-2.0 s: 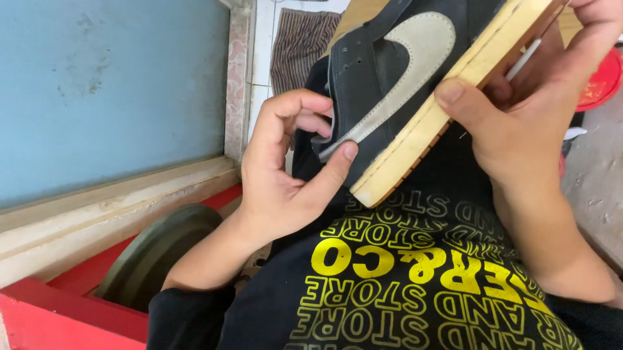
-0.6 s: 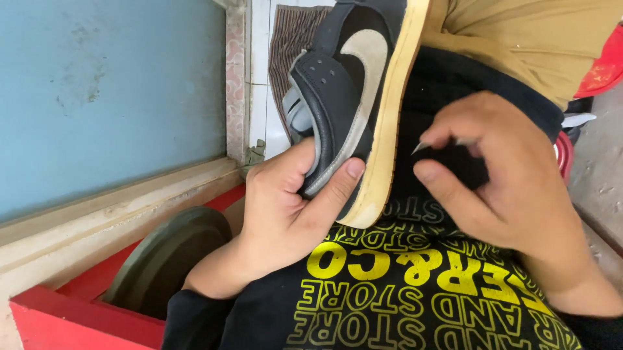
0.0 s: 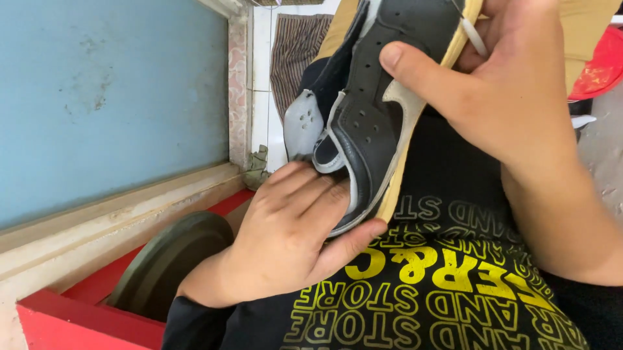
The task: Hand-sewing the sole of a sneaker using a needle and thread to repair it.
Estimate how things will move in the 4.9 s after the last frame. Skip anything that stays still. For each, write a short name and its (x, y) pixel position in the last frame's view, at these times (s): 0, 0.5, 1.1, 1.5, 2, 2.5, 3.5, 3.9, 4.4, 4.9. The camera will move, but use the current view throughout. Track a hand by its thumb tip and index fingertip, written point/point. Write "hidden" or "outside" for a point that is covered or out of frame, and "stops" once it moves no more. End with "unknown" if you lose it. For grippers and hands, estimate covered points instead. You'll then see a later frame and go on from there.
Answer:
black sneaker with white swoosh and yellowed sole: (375, 107) (358, 111) (326, 107) (331, 107) (333, 107) (334, 108) (339, 115) (324, 102) (329, 105) (328, 105)
thin double-ended metal hook tool: (474, 38) (458, 26) (452, 155) (437, 155) (434, 158) (439, 144) (457, 142) (449, 153) (456, 140) (451, 140)
left hand: (384, 225)/(340, 212) (306, 180)/(327, 134) (294, 136)/(326, 117) (292, 133)/(321, 119) (295, 137)/(322, 120) (296, 137)/(316, 119) (293, 138)/(322, 121) (286, 125)/(322, 108) (292, 132)/(325, 113) (291, 133)/(324, 114)
right hand: (388, 47)/(425, 9) (371, 30)/outside (416, 160)/(405, 157) (430, 141)/(384, 160) (421, 147)/(383, 168) (410, 134)/(384, 144) (403, 144)/(388, 153) (402, 151)/(382, 167) (421, 130)/(377, 142) (418, 130)/(377, 145)

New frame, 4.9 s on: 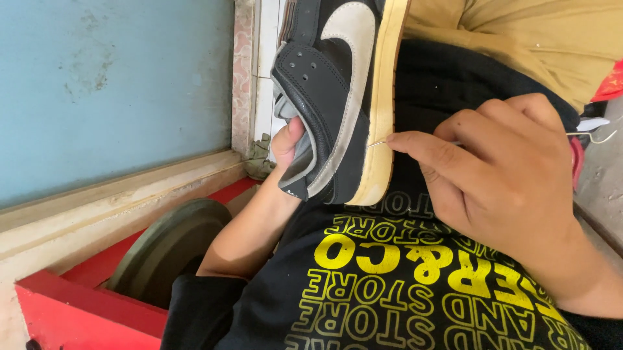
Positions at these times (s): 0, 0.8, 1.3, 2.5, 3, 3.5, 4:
black sneaker with white swoosh and yellowed sole: (339, 95) (341, 100) (342, 101) (346, 105) stops
thin double-ended metal hook tool: (472, 139) (476, 141) (475, 139) (460, 141) (461, 150) stops
right hand: (436, 127)/(392, 140) (421, 131)/(395, 143) (417, 137)/(395, 146) (407, 149)/(389, 152) stops

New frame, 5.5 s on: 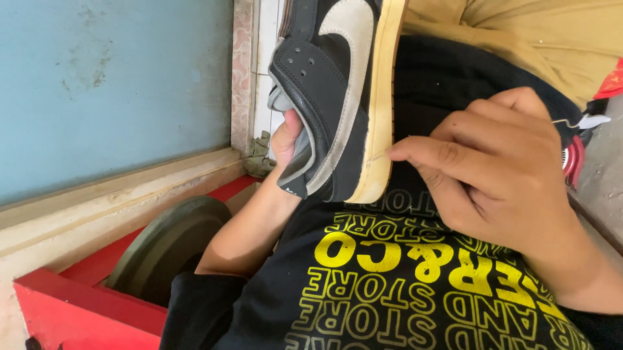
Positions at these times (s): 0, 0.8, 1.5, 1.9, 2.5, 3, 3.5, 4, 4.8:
black sneaker with white swoosh and yellowed sole: (339, 93) (341, 95) (344, 98) (345, 99) (347, 100) (346, 100) (350, 103) (351, 104) (342, 98)
thin double-ended metal hook tool: (469, 138) (473, 135) (474, 137) (474, 138) (475, 138) (474, 139) (472, 140) (466, 147) (455, 168)
right hand: (415, 137)/(389, 150) (422, 125)/(391, 140) (412, 136)/(393, 144) (411, 139)/(395, 146) (414, 141)/(395, 149) (410, 145)/(396, 152) (414, 149)/(397, 156) (414, 155)/(394, 160) (403, 172)/(382, 171)

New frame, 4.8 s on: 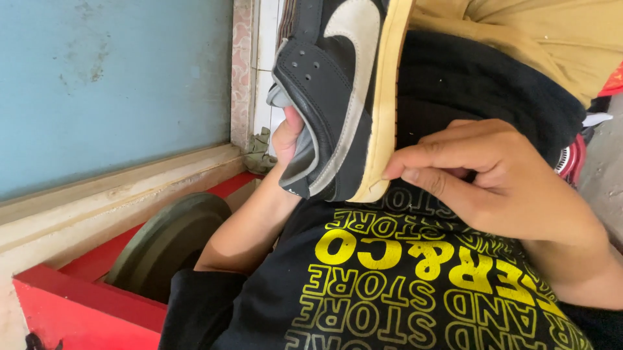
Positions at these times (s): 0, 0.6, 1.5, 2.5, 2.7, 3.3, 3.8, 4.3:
thin double-ended metal hook tool: (458, 166) (475, 135) (476, 136) (467, 140) (431, 181) (475, 135) (463, 137) (465, 135)
left hand: (291, 111)/(340, 100) (292, 109)/(336, 91) (292, 109)/(334, 92) (289, 99)/(334, 80) (288, 95)/(333, 75) (289, 107)/(336, 87) stops
right hand: (405, 171)/(383, 169) (427, 124)/(389, 141) (418, 125)/(388, 141) (413, 146)/(391, 152) (394, 184)/(371, 197) (422, 124)/(387, 142) (410, 131)/(382, 141) (413, 131)/(390, 145)

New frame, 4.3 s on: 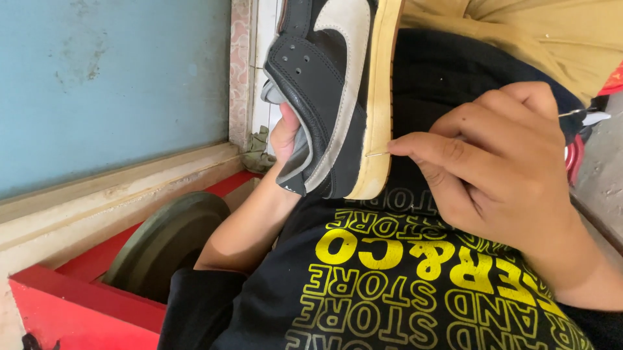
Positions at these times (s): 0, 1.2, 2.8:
thin double-ended metal hook tool: (469, 134) (442, 147) (453, 137)
left hand: (289, 105)/(333, 86) (287, 102)/(337, 88) (289, 97)/(336, 72)
right hand: (416, 131)/(393, 144) (424, 142)/(386, 156) (450, 137)/(397, 132)

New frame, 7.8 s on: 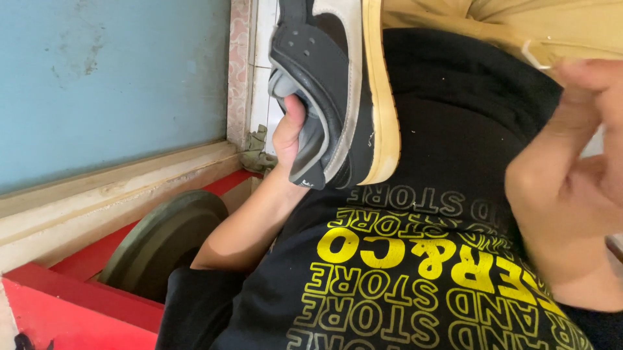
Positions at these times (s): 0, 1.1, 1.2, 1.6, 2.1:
black sneaker with white swoosh and yellowed sole: (336, 86) (342, 90) (342, 90) (344, 87) (348, 95)
thin double-ended metal hook tool: (560, 71) (433, 130) (434, 128) (442, 140) (414, 146)
left hand: (291, 99)/(334, 75) (299, 103)/(339, 83) (300, 104)/(340, 83) (304, 102)/(351, 87) (301, 98)/(346, 95)
right hand: (562, 80)/(538, 79) (405, 123)/(411, 129) (408, 124)/(413, 128) (395, 143)/(400, 118) (380, 141)/(389, 141)

